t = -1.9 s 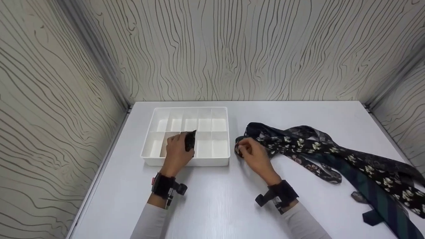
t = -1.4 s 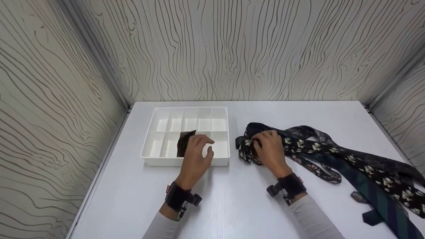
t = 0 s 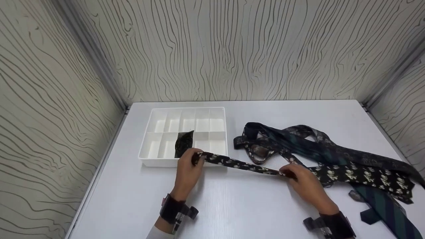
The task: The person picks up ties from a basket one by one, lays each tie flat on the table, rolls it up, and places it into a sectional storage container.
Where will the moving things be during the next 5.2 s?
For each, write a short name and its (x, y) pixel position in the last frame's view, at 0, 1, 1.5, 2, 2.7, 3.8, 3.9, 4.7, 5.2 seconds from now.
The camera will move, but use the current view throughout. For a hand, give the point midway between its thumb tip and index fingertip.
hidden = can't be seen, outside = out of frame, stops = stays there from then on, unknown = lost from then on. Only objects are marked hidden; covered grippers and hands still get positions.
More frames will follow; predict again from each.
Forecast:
black tie with white flowers: (299, 173) (255, 174) (256, 193) (256, 186) (255, 188) (250, 187) (242, 186) (278, 185) (280, 185)
left hand: (210, 161) (171, 164) (158, 168) (160, 177) (153, 179) (159, 181) (162, 180) (177, 178) (185, 179)
right hand: (290, 180) (322, 183) (332, 201) (332, 188) (336, 194) (261, 188) (251, 190) (244, 192) (245, 192)

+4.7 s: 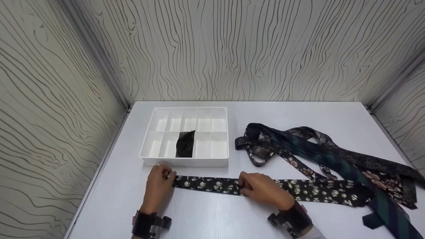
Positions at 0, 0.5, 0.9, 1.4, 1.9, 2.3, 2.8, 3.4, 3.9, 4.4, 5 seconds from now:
left hand: (177, 178) (185, 179) (191, 184) (188, 188) (195, 187) (194, 181) (197, 188) (204, 189) (210, 191) (212, 192) (217, 194)
right hand: (245, 193) (245, 194) (245, 197) (244, 191) (215, 190) (200, 196) (205, 196) (208, 190) (211, 190) (214, 191) (220, 195)

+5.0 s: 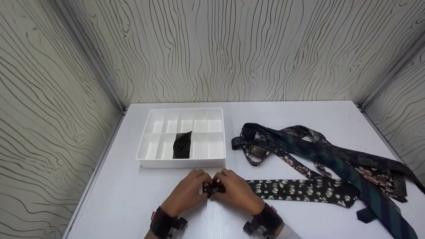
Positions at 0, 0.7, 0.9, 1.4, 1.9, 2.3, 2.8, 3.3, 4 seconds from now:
left hand: (215, 194) (223, 197) (226, 198) (226, 200) (230, 200) (232, 199) (233, 198) stops
right hand: (218, 195) (223, 197) (226, 198) (228, 201) (231, 200) (230, 199) (232, 199) stops

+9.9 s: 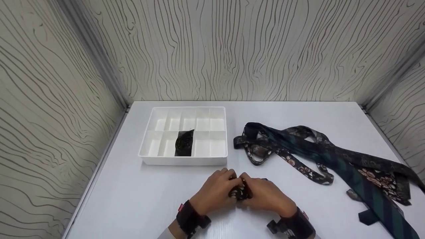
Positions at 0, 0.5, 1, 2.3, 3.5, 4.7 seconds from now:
black tie with white flowers: (240, 191) (241, 191) (241, 191) (241, 193) (235, 180) (214, 153)
left hand: (244, 196) (246, 195) (245, 197) (248, 198) (241, 181) (222, 160)
right hand: (245, 197) (246, 196) (247, 197) (246, 198) (246, 187) (240, 159)

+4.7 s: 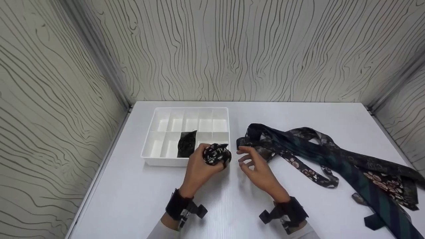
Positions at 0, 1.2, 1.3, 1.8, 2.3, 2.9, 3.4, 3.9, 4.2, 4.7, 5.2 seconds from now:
black tie with white flowers: (216, 155) (205, 139) (205, 140) (206, 141) (206, 142) (204, 145) stops
dark gray patterned tie: (369, 163) (369, 163) (369, 163) (369, 163) (369, 163) (366, 161) (359, 160) (294, 155) (287, 155) (265, 150) (249, 147)
left hand: (224, 162) (209, 146) (210, 146) (210, 149) (211, 147) (220, 150) (252, 155) (233, 148) (216, 141) (178, 139) (165, 144)
right hand: (244, 161) (233, 154) (233, 153) (233, 153) (235, 154) (260, 146) (256, 150) (282, 158) (300, 162) (306, 163) (305, 155)

